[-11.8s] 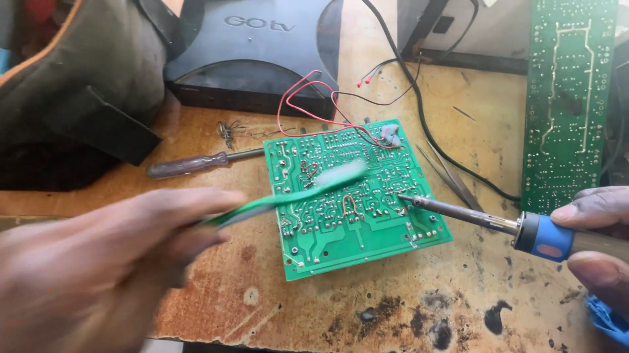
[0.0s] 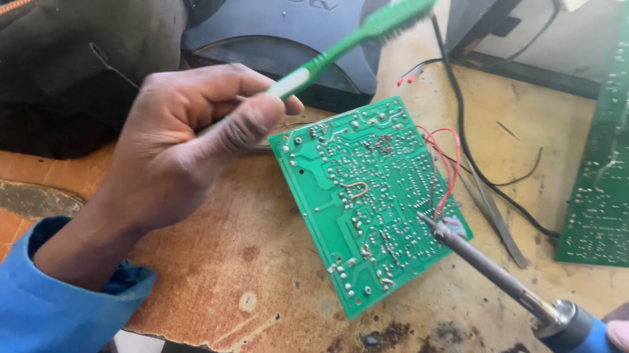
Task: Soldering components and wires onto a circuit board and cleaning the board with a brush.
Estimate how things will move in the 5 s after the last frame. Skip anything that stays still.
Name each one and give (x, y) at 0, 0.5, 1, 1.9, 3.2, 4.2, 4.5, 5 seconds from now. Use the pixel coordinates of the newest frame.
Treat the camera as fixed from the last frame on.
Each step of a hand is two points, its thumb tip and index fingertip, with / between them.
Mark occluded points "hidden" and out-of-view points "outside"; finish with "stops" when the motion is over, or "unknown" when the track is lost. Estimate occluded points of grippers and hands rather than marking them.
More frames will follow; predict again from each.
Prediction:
green circuit board with red wires: (369, 204) (369, 204) (369, 204) (386, 231) (395, 196) (403, 211) (408, 212) (414, 209)
green toothbrush: (314, 69) (454, 138) (533, 123) (501, 145) stops
small blue electronic component: hidden hidden hidden hidden hidden (474, 225) (446, 236) (450, 241)
left hand: (277, 109)/(299, 112) (400, 163)/(405, 140) (488, 125)/(500, 110) (296, 266)/(458, 176) (368, 281)/(440, 69) (376, 291)/(426, 107) (385, 287)/(421, 109) (407, 298)/(413, 117)

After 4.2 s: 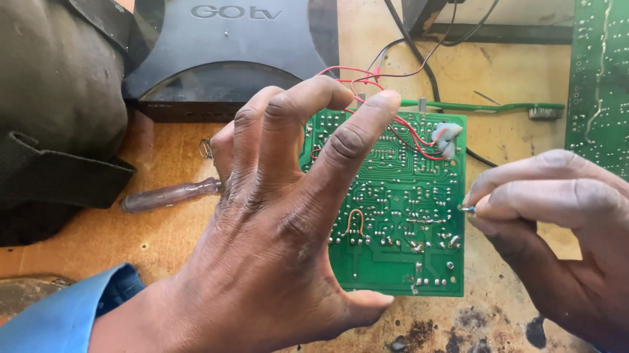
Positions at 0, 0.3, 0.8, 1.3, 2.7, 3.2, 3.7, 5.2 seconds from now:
green circuit board with red wires: (393, 206) (395, 207) (386, 204) (393, 202) (383, 199) (381, 200) (383, 197) (369, 193)
small blue electronic component: (469, 209) (442, 228) (448, 226) (461, 226) hidden hidden hidden hidden
left hand: (383, 300)/(387, 103) (391, 294)/(383, 107) (416, 301)/(376, 118) (403, 304)/(371, 118) (386, 283)/(349, 119) (388, 272)/(342, 116) (393, 266)/(341, 115) (392, 314)/(385, 235)
right hand: (480, 220)/(483, 201) (459, 249)/(453, 225) (455, 240)/(466, 216) (474, 239)/(493, 217) (464, 257)/(448, 223) unknown

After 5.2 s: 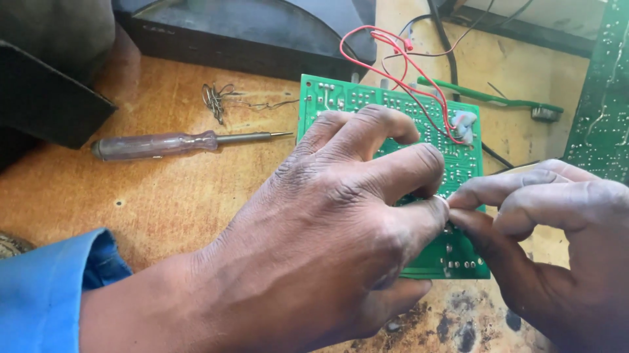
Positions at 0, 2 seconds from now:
left hand: (415, 303)/(422, 221) (410, 260)/(440, 208)
right hand: (452, 212)/(496, 257) (494, 211)/(513, 180)

